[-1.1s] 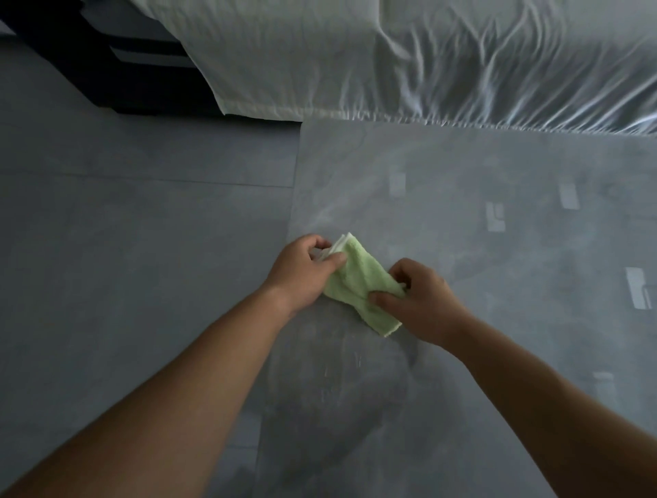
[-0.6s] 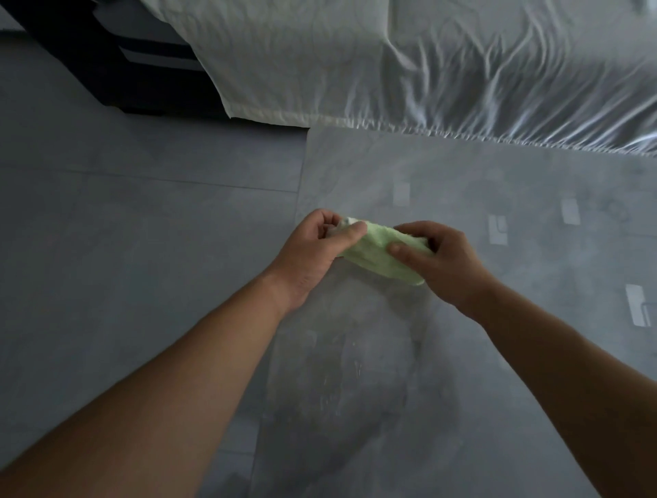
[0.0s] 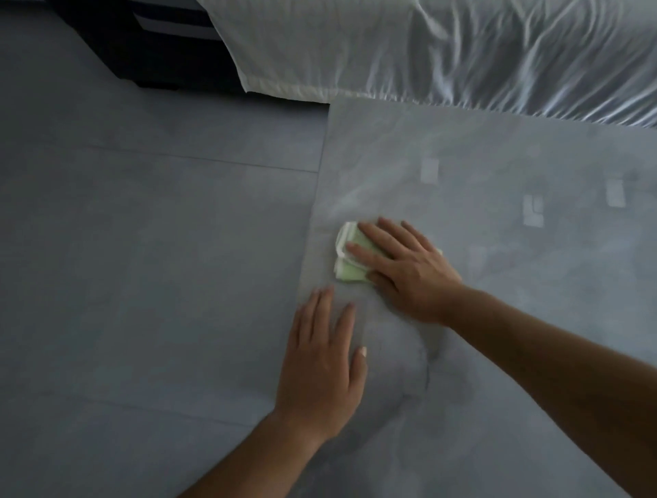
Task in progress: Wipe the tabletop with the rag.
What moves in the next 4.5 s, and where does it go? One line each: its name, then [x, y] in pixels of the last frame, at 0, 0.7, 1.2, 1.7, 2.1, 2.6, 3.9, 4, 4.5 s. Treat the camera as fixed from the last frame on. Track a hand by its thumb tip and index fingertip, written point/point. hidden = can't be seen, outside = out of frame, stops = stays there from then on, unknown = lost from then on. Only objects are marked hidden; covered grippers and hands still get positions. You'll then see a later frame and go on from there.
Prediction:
light green folded rag: [378, 253] [340, 297] [363, 311] [412, 328] [414, 391] [399, 363] [397, 414] [378, 441] [325, 467]
left hand: [358, 347]/[345, 309] [349, 413]/[334, 368] [345, 424]/[332, 379] [351, 438]/[335, 386] [347, 443]/[334, 386] [336, 470]/[322, 420] [351, 333]/[354, 289] [352, 333]/[355, 290] [352, 316]/[362, 278]
right hand: [371, 271]/[351, 241] [335, 313]/[313, 286] [362, 330]/[339, 303] [409, 347]/[391, 312] [414, 413]/[395, 374] [394, 381]/[380, 338] [396, 434]/[383, 388] [373, 468]/[358, 422] [334, 485]/[295, 455]

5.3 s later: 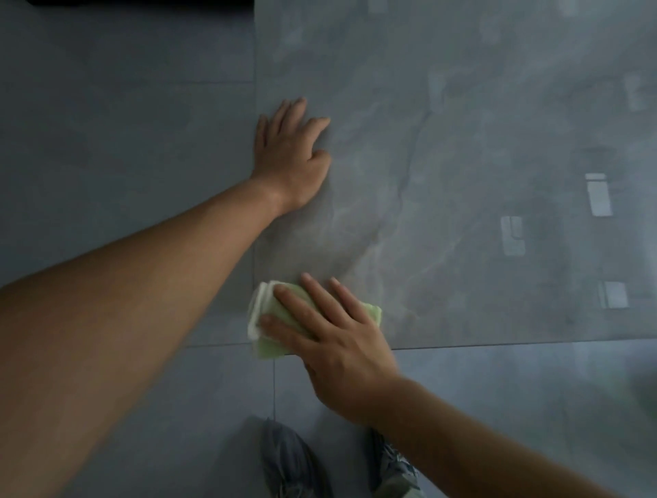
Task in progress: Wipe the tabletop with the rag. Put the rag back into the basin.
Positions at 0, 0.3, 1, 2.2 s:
light green folded rag: [303, 320] [317, 286] outside outside
left hand: [318, 154]/[322, 121] [327, 150]/[318, 136] outside outside
right hand: [306, 352]/[266, 310] [326, 324]/[287, 278] outside outside

